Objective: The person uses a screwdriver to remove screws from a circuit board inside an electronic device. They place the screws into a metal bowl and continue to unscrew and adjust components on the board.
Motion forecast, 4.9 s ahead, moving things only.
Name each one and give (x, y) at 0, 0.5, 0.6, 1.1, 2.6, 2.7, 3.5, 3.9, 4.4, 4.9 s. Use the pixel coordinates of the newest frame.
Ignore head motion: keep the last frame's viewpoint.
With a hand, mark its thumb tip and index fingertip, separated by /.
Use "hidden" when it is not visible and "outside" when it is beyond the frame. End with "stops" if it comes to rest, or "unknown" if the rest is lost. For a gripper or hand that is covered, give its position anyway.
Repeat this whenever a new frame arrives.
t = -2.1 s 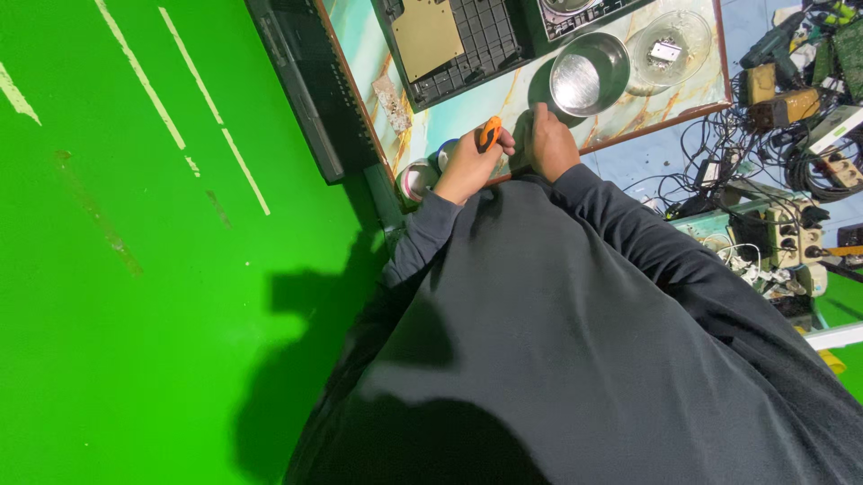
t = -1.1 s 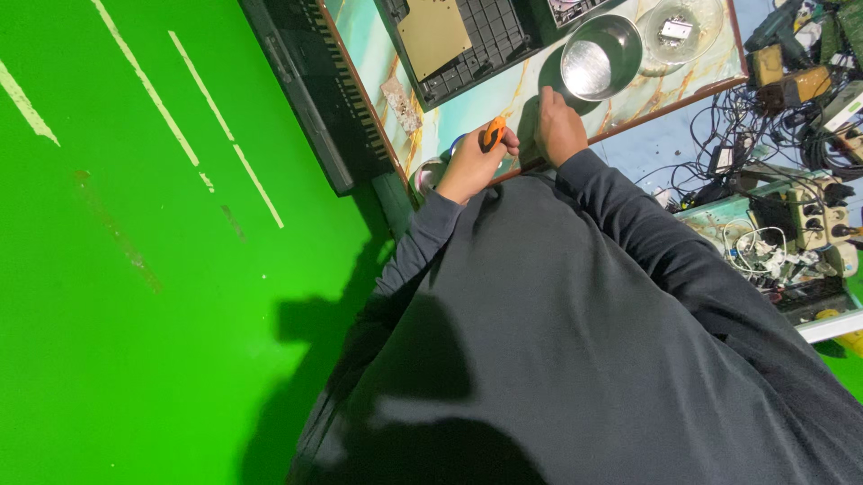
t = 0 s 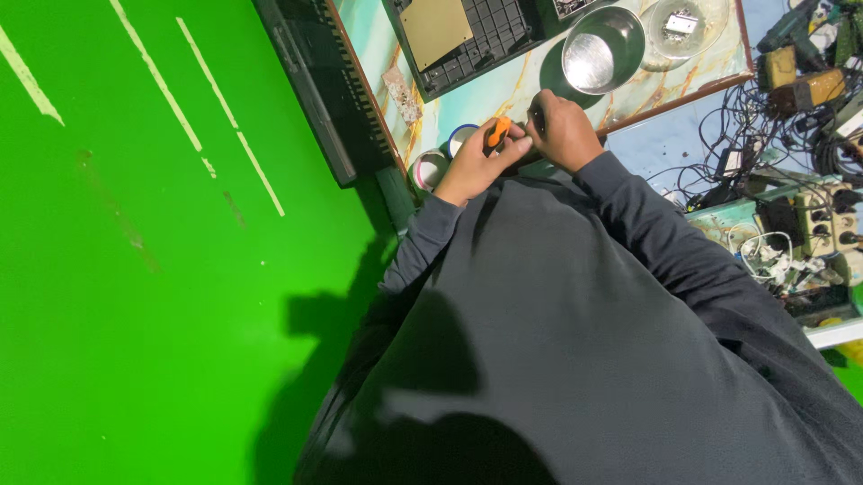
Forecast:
orange and black screwdriver: (498, 133) (520, 115) (535, 113) (574, 55) outside outside outside outside outside outside
left hand: (524, 146)/(517, 138) (553, 108)/(553, 115) (571, 106)/(572, 114) (621, 35)/(622, 44) (664, 20)/(672, 12) (660, 30)/(658, 25) outside (592, 36)/(583, 45) (592, 49)/(592, 54) (602, 35)/(594, 39)
right hand: (529, 119)/(539, 108) (572, 120)/(579, 111) (592, 117)/(599, 108) (670, 30)/(661, 13) outside outside outside outside outside outside

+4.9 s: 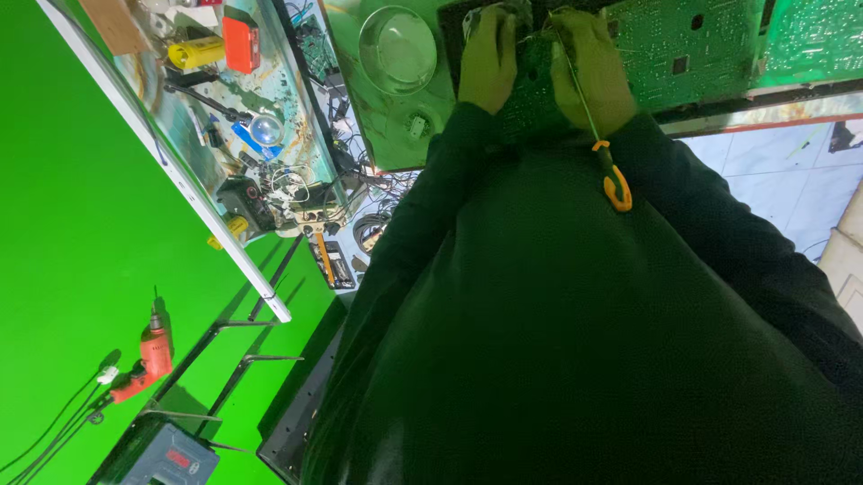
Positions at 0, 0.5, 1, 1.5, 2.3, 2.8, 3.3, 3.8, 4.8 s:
orange and black screwdriver: (599, 141) (646, 135) (654, 128) (652, 122) (627, 77) (633, 55) (626, 55) (619, 53) (626, 58)
left hand: (509, 24)/(509, 15) (510, 30)/(523, 15) (512, 35)/(532, 22) (518, 25)/(534, 20) (512, 42)/(510, 17) (519, 51)/(516, 23) stops
right hand: (560, 50)/(559, 20) (550, 52)/(549, 36) (555, 46)/(554, 37) (550, 44)/(552, 36) (549, 26)/(547, 16) (548, 25)/(551, 22) (546, 29)/(551, 33) (547, 31)/(545, 29) (547, 35)/(550, 34)

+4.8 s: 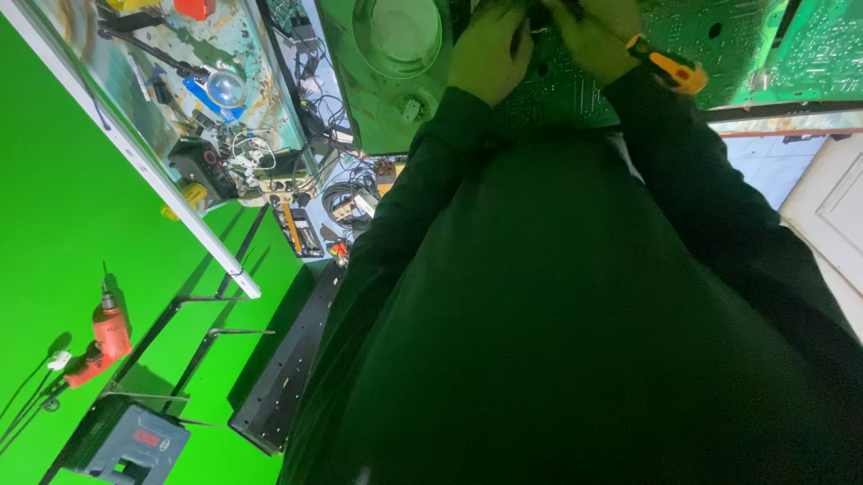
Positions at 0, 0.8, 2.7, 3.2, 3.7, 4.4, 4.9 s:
orange and black screwdriver: (636, 46) (624, 33) hidden outside (556, 17) (571, 29) (582, 37)
left hand: (525, 27)/(528, 0) (563, 53)/(555, 5) (543, 10)/outside (536, 8)/outside (540, 32)/outside (571, 45)/outside (572, 35)/outside

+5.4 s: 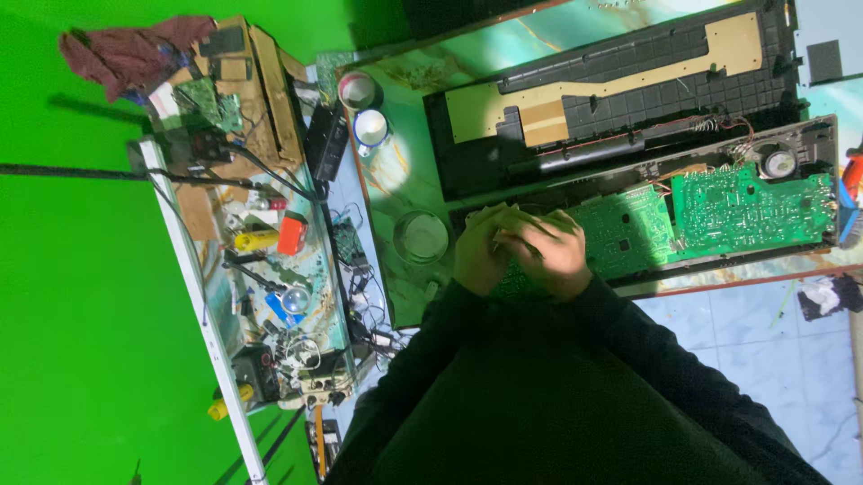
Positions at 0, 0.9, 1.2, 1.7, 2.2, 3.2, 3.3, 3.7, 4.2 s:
orange and black screwdriver: (503, 234) hidden hidden hidden (535, 217) (536, 197) (536, 195) hidden hidden
left hand: (510, 235)/(513, 209) (533, 214)/(534, 196) (530, 216)/(531, 193) (538, 209)/(536, 187) (552, 216)/(546, 191) (550, 195)/(548, 172) stops
right hand: (506, 240)/(505, 225) (533, 224)/(522, 211) (544, 234)/(525, 217) (554, 225)/(537, 204) (542, 229)/(539, 205) (544, 209)/(540, 192) (549, 209)/(539, 193) (552, 200)/(540, 186) (546, 203)/(533, 192)

